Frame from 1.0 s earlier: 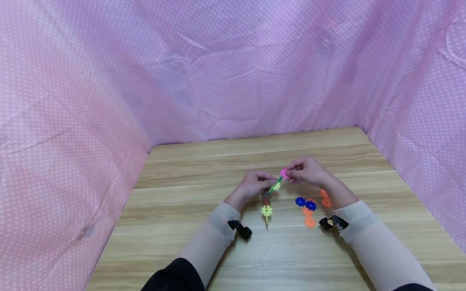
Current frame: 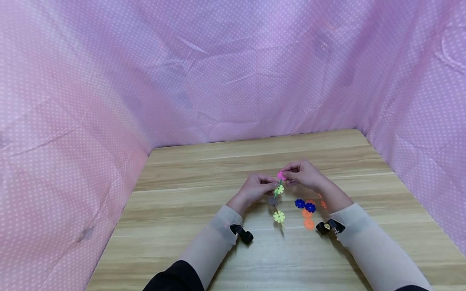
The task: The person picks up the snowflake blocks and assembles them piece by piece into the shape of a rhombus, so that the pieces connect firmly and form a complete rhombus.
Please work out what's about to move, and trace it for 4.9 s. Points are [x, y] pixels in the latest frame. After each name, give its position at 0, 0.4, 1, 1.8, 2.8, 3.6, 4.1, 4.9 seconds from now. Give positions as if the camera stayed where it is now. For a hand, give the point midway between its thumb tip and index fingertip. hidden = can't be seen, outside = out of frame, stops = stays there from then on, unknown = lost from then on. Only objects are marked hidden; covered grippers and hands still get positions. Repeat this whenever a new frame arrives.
multicolored snowflake block chain: [275, 202] [285, 209] [285, 207] [286, 203] [286, 199] stops
pink snowflake block: [281, 175] [278, 182] [275, 181] [272, 178] [271, 177] stops
brown snowflake block: hidden hidden hidden hidden [309, 178] [281, 174] [277, 175] [275, 175]
left hand: [278, 186] [275, 179] [274, 179] [270, 176] [269, 175] stops
right hand: [282, 175] [280, 179] [286, 174] [302, 179] [308, 181] [282, 176] [279, 177] [276, 179]

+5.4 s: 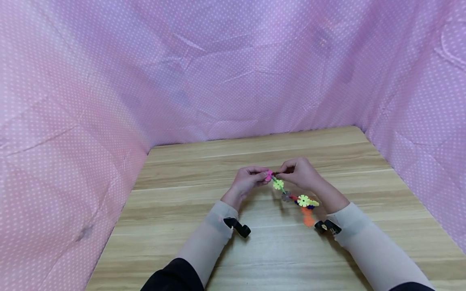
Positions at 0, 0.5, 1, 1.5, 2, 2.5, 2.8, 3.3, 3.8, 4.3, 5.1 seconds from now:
orange snowflake block: [323, 193] [323, 193] [320, 188] [315, 178] [310, 174] [301, 166] [293, 166] [285, 171] [283, 172] [282, 174] [281, 176]
right hand: [276, 177] [305, 182] [321, 190] [316, 181] [312, 173] [301, 167] [294, 167] [286, 171] [285, 173] [283, 174] [282, 177]

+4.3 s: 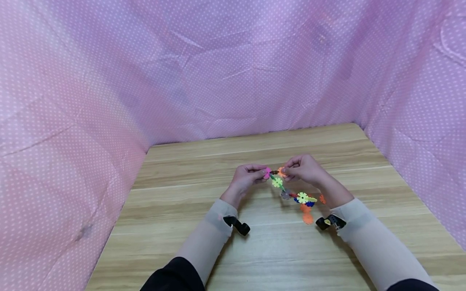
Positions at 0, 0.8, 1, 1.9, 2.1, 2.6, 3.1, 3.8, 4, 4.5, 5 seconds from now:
pink snowflake block: [267, 173] [266, 175] [265, 174] [265, 172] [264, 172] [264, 172] [262, 171] [263, 172] [262, 172] [264, 174] [261, 185]
brown snowflake block: [275, 172] [274, 174] [272, 172] [272, 171] [271, 170] [271, 170] [270, 169] [270, 170] [270, 170] [270, 171] [267, 181]
orange snowflake block: [281, 172] [280, 174] [279, 172] [279, 171] [279, 171] [279, 170] [277, 168] [277, 169] [276, 170] [277, 170] [273, 178]
blue snowflake block: [297, 200] hidden hidden [295, 185] [295, 184] [294, 176] [288, 166] [284, 168] [284, 169] [283, 168] [279, 173]
right hand: [282, 172] [281, 175] [281, 174] [296, 184] [295, 184] [296, 178] [291, 167] [285, 169] [284, 170] [284, 169] [280, 176]

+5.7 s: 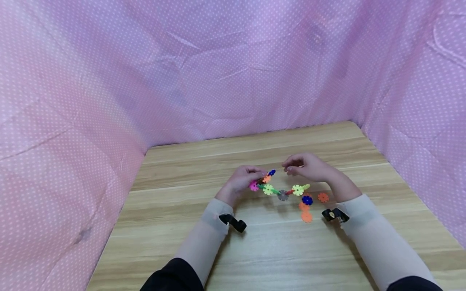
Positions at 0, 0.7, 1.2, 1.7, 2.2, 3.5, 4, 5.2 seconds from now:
multicolored snowflake block chain: [282, 195] [282, 191] [284, 189] [284, 188] [285, 189] [283, 200] [283, 201] [290, 202]
pink snowflake block: [254, 186] [253, 184] [254, 184] [254, 184] [256, 185] [257, 188] [257, 189] [259, 202]
brown snowflake block: [260, 182] [258, 179] [260, 179] [260, 179] [261, 180] [264, 185] [263, 185] [263, 196]
orange snowflake block: [267, 179] [264, 175] [265, 175] [266, 175] [266, 175] [270, 181] [270, 182] [267, 190]
blue snowflake block: [272, 172] [269, 170] [270, 170] [270, 169] [270, 169] [275, 177] [275, 177] [271, 183]
blue snowflake block: [307, 200] [301, 190] [299, 184] [298, 179] [297, 174] [282, 174] [281, 175] [275, 178]
right hand: [285, 172] [302, 187] [302, 184] [299, 183] [302, 178] [282, 173] [280, 174] [286, 171]

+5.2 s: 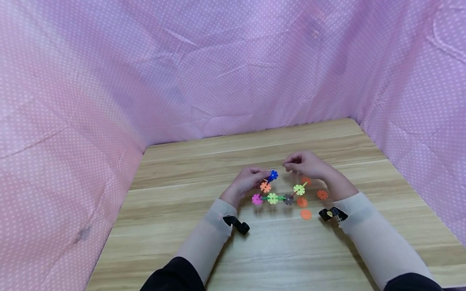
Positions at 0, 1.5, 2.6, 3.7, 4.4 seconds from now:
multicolored snowflake block chain: [288, 199] [288, 195] [286, 195] [281, 192] [283, 192]
blue snowflake block: [269, 180] [267, 179] [266, 179] [261, 176] [263, 176]
blue snowflake block: [273, 175] [270, 173] [270, 174] [264, 171] [266, 171]
orange snowflake block: [307, 180] [288, 165] [276, 172] [271, 168] [273, 167]
right hand: [285, 168] [290, 166] [275, 174] [288, 168] [329, 189]

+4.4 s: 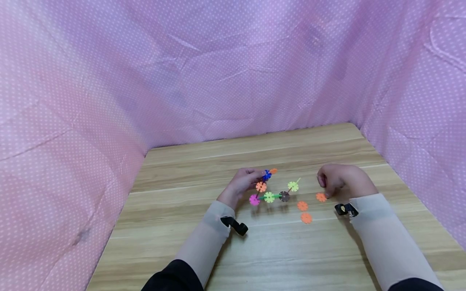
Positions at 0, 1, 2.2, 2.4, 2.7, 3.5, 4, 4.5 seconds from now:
orange snowflake block: [321, 197] [309, 176] [284, 172] [283, 173] [282, 173] [277, 170] stops
orange snowflake block: [302, 206] [302, 206] [302, 206] [302, 206] [302, 206] [302, 206] [296, 185] [297, 181]
right hand: [330, 193] [310, 180] [285, 171] [284, 172] [282, 173] [300, 184] stops

